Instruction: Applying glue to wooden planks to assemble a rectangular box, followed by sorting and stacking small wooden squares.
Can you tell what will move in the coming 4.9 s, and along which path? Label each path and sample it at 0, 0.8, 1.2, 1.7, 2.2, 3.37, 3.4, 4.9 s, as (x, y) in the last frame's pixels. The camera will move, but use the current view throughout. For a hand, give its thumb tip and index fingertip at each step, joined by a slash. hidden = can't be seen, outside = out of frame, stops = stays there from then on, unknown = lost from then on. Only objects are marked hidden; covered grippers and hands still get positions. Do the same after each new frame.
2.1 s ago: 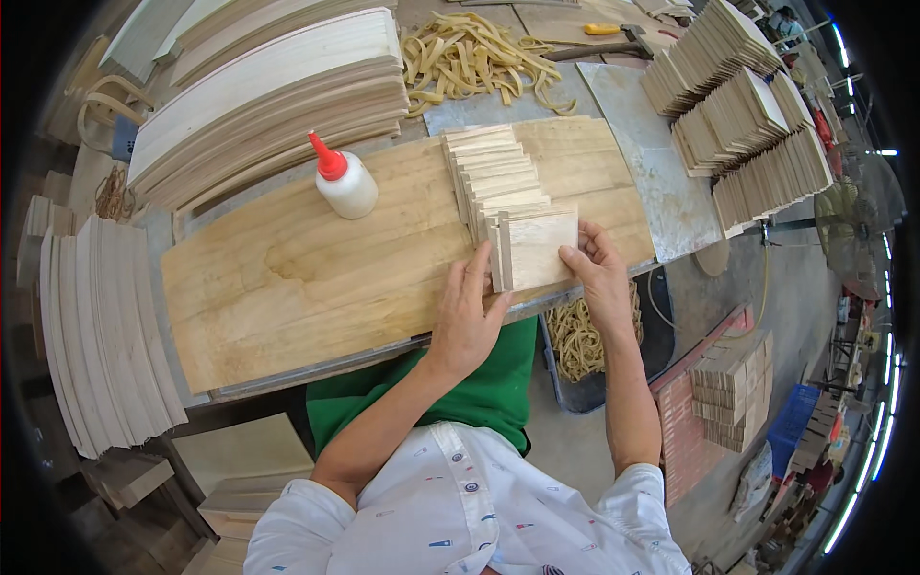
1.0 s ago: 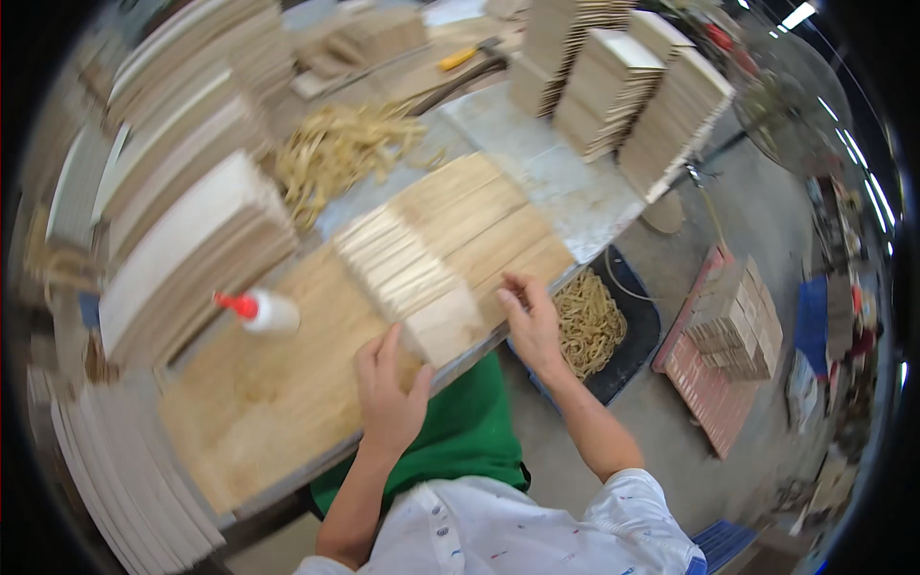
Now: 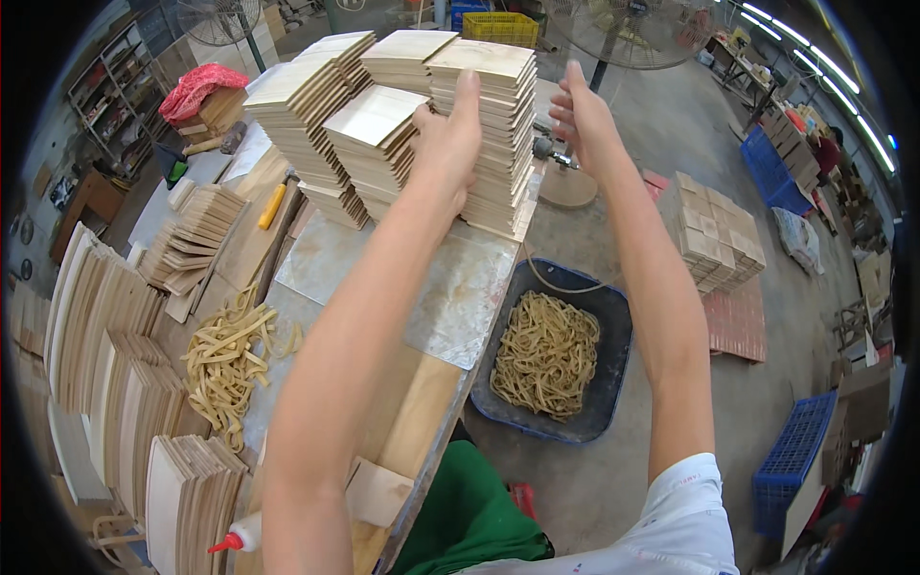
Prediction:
large batch of wooden squares: (483, 81) (483, 82) (494, 76) (497, 73) (503, 64) (383, 518) (385, 526) (410, 441)
left hand: (472, 76)/(427, 111) (478, 77)/(471, 103) (487, 79)/(471, 86) (489, 74)/(484, 80) (493, 66)/(489, 74) (330, 524)/(346, 497) (330, 528)/(343, 501) (442, 500)/(326, 448)
right hand: (572, 65)/(560, 86) (538, 55)/(511, 82) (553, 59)/(518, 81) (553, 56)/(515, 80) (562, 51)/(521, 73) (426, 503)/(386, 452) (429, 519)/(387, 453) (445, 464)/(427, 390)

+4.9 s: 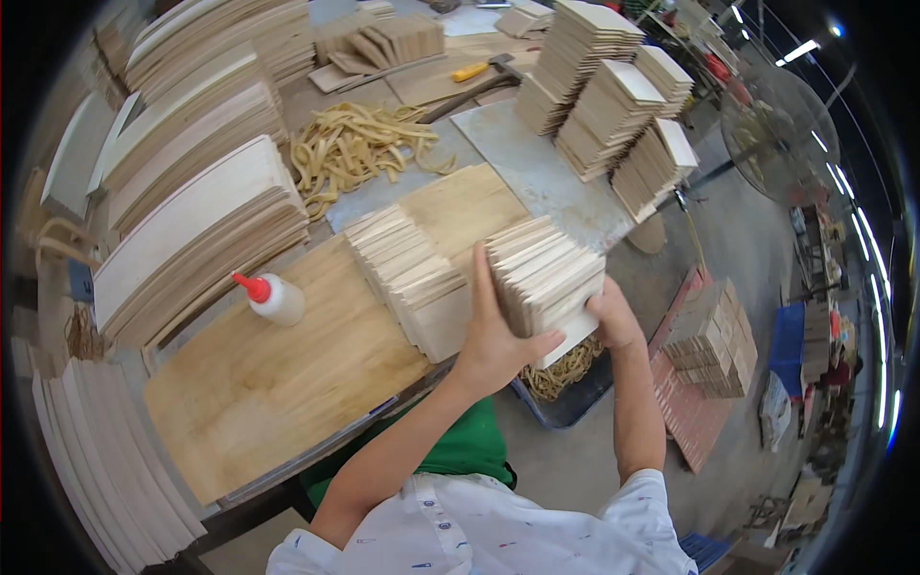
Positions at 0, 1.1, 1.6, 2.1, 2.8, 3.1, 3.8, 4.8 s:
large batch of wooden squares: (546, 280) (478, 183) (494, 191) (493, 190) (533, 202) (558, 215) (576, 260) (575, 241)
left hand: (555, 337)/(473, 245) (480, 166)/(434, 194) (504, 186)/(449, 208) (506, 187)/(449, 206) (543, 210)/(474, 210) (562, 228)/(503, 198) (457, 227)/(494, 199) (575, 248)/(538, 211)
right hand: (590, 300)/(560, 260) (500, 152)/(489, 173) (516, 163)/(504, 182) (518, 160)/(505, 180) (562, 183)/(545, 195) (593, 210)/(567, 201) (620, 259)/(591, 243) (608, 240)/(579, 229)

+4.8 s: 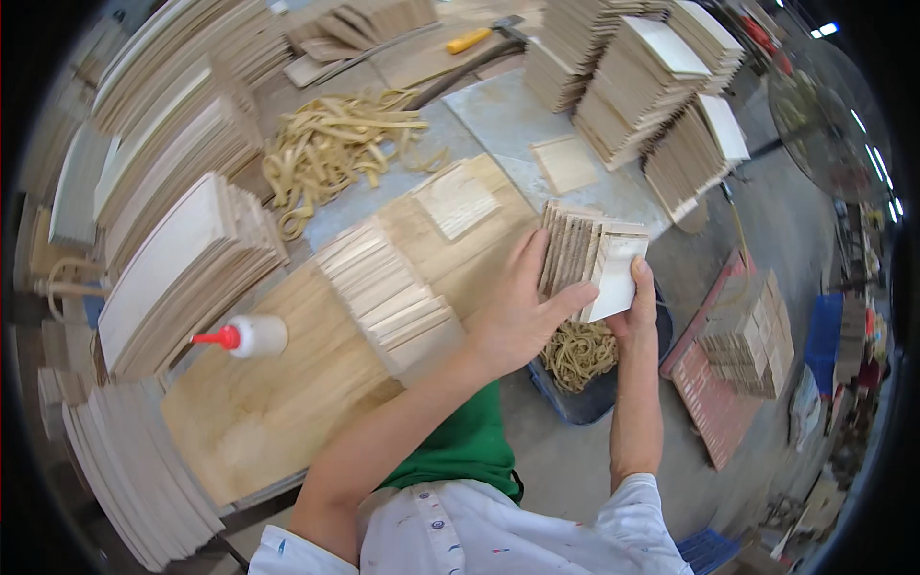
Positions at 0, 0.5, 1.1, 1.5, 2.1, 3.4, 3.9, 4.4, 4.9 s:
large batch of wooden squares: (592, 260) (494, 205) (489, 198) (488, 205) (509, 215) (516, 227) (532, 241) (525, 240) (525, 245)
left hand: (586, 283)/(545, 225) (499, 215)/(458, 213) (506, 208)/(452, 219) (519, 224)/(457, 224) (537, 237)/(471, 231) (538, 254)/(471, 240) (556, 273)/(486, 246) (548, 275)/(478, 246) (554, 292)/(490, 255)
right hand: (635, 258)/(603, 236) (522, 171)/(512, 185) (521, 161)/(510, 174) unknown

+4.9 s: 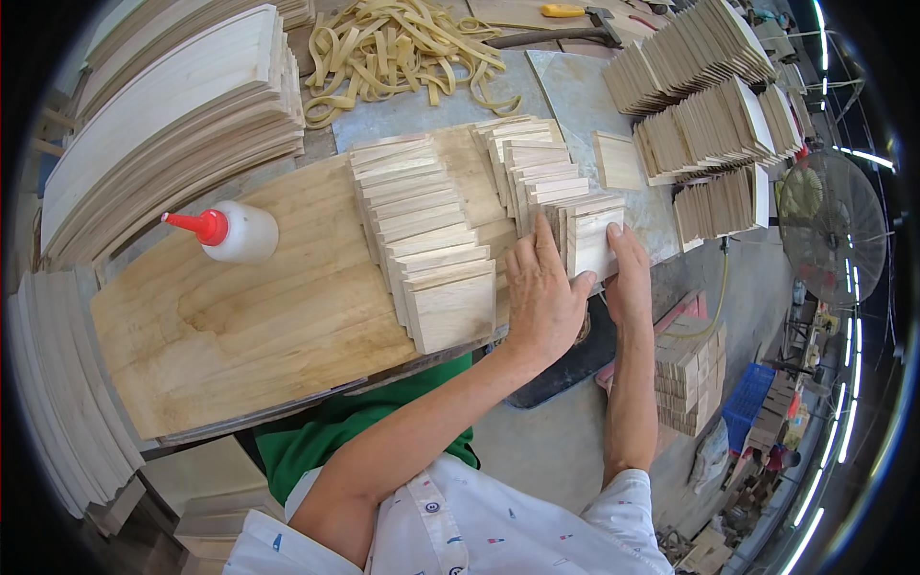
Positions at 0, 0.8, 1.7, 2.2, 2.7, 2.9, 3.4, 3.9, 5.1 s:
white glue bottle with red nozzle: (236, 231) (236, 231) (236, 231) (236, 231) (236, 231) (236, 231) (236, 231) (236, 231) (540, 337)
large batch of wooden squares: (575, 223) (563, 217) (550, 205) stops
small stack of wooden squares: hidden hidden (602, 275) (622, 290) (649, 185) (629, 155) stops
left hand: (587, 277)/(535, 219) (576, 298)/(545, 232) (587, 324)/(561, 255) (589, 321)/(579, 259) (572, 405)/(584, 362) (436, 447)/(451, 411) (343, 438)/(344, 406) (233, 282)/(163, 231) (459, 379)/(466, 332)
right hand: (615, 226)/(596, 216) (609, 248)/(601, 231) (616, 269)/(611, 250) (632, 299)/(634, 274) (666, 206)/(655, 197) (646, 169)/(636, 168) (652, 205)/(644, 208) (366, 386)/(352, 374) (582, 367)/(550, 302)

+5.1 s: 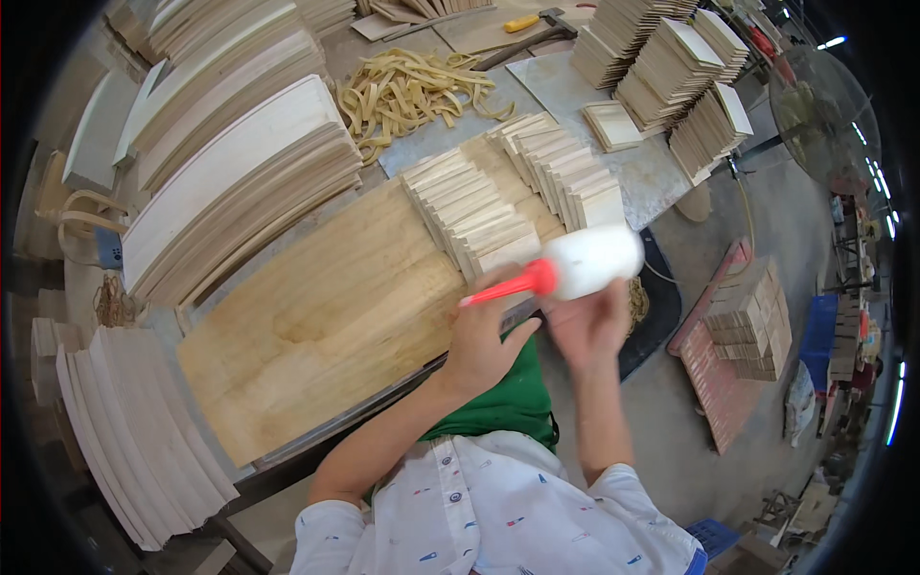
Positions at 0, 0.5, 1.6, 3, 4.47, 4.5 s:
white glue bottle with red nozzle: (582, 263) (555, 118) (489, 100) (498, 114) (514, 136) (516, 134)
left hand: (531, 326)/(524, 276) (530, 303)/(537, 286) stops
right hand: (624, 278)/(584, 241) (592, 119)/(573, 101) (492, 98)/(490, 83) (489, 115)/(508, 93) (514, 144)/(528, 118) (516, 143)/(530, 117)

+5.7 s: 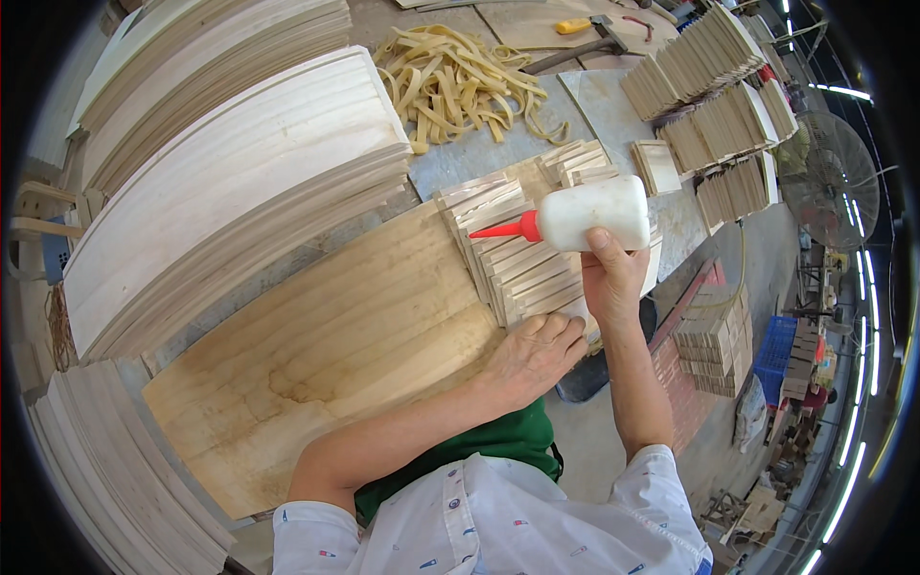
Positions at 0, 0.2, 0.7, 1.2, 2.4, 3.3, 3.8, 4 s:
white glue bottle with red nozzle: (586, 216) (605, 213) (653, 218) (602, 238) (659, 244) (654, 238) (628, 279) (619, 280)
right hand: (594, 231)/(605, 194) (612, 227)/(623, 191) (660, 227)/(667, 199) (608, 256)/(615, 213) (663, 266)/(668, 210) (652, 258)/(677, 217) (635, 311)/(643, 240) (618, 314)/(631, 240)

